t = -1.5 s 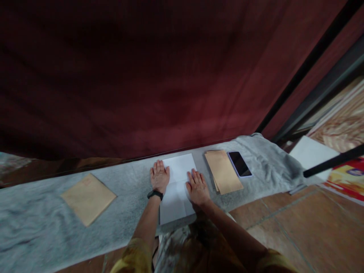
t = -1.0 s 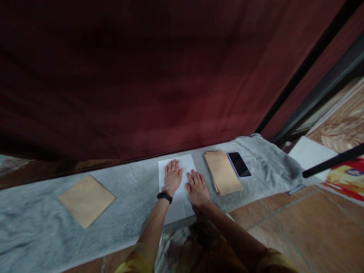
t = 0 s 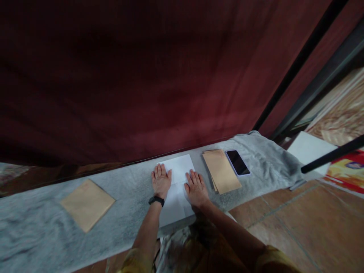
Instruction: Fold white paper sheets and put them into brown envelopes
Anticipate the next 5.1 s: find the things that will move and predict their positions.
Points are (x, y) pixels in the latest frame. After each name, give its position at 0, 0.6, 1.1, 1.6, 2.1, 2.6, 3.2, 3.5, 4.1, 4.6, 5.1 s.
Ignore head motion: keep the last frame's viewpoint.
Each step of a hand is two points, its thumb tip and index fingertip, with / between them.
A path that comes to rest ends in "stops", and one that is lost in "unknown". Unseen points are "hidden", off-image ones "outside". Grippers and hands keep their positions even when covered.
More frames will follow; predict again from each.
left hand: (169, 172)/(162, 165) (162, 189)/(156, 180) (178, 206)/(175, 194) (176, 209)/(174, 196) (173, 215)/(167, 202) (167, 218)/(159, 205) (182, 211)/(182, 195) (178, 208)/(172, 195) (170, 210)/(163, 198) (178, 199)/(176, 186) (176, 193)/(171, 183)
right hand: (186, 185)/(187, 174) (186, 185)/(187, 174) (187, 184)/(187, 174) (181, 204)/(179, 193) (194, 203)/(192, 191) (201, 202)/(200, 189) (184, 209)/(182, 197) (190, 206)/(189, 193) (197, 201)/(199, 188) (183, 197)/(184, 185) (185, 193)/(185, 183)

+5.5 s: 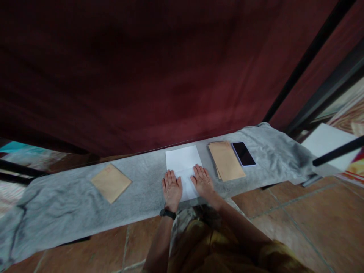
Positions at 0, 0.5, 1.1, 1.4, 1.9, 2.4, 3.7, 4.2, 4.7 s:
left hand: (178, 179)/(172, 171) (175, 180)/(169, 172) (185, 174)/(184, 165) (184, 174)/(183, 165) (179, 172)/(173, 165) (173, 173)/(167, 167) (177, 165)/(170, 160) (173, 165)/(167, 160) (183, 159)/(182, 152)
right hand: (193, 178)/(194, 168) (197, 176)/(199, 166) (186, 172)/(188, 165) (186, 172)/(186, 165) (189, 171)/(190, 162) (195, 168)/(199, 160) (189, 161)/(193, 154) (193, 160)/(197, 153) (185, 158)/(184, 153)

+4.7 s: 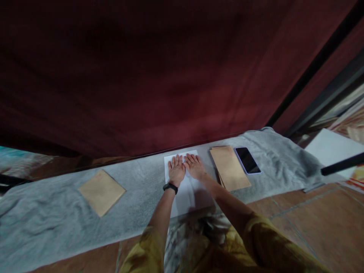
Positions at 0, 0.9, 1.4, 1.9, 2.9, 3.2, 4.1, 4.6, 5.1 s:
white paper sheet: (186, 180) (186, 180) (186, 180) (186, 182) (184, 188) (181, 187) (186, 186) stops
left hand: (183, 164)/(181, 157) (172, 164)/(165, 159) (168, 175)/(163, 168) (161, 202)/(167, 188) (171, 212)/(174, 209) (164, 203)/(165, 202) (168, 196)/(165, 186) (188, 200)/(189, 186) (180, 200)/(173, 189)
right hand: (185, 164)/(184, 158) (193, 159)/(197, 153) (198, 164)/(201, 157) (207, 184)/(201, 175) (219, 198)/(209, 187) (210, 193)/(205, 183) (207, 184)/(206, 181) (189, 198)/(184, 187) (198, 196)/(200, 182)

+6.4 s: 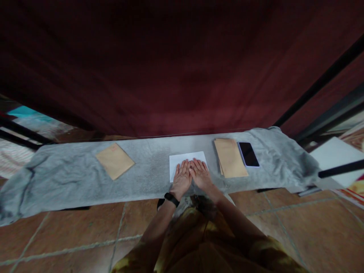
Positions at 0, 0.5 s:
right hand: (191, 170)/(191, 162) (198, 168)/(201, 159)

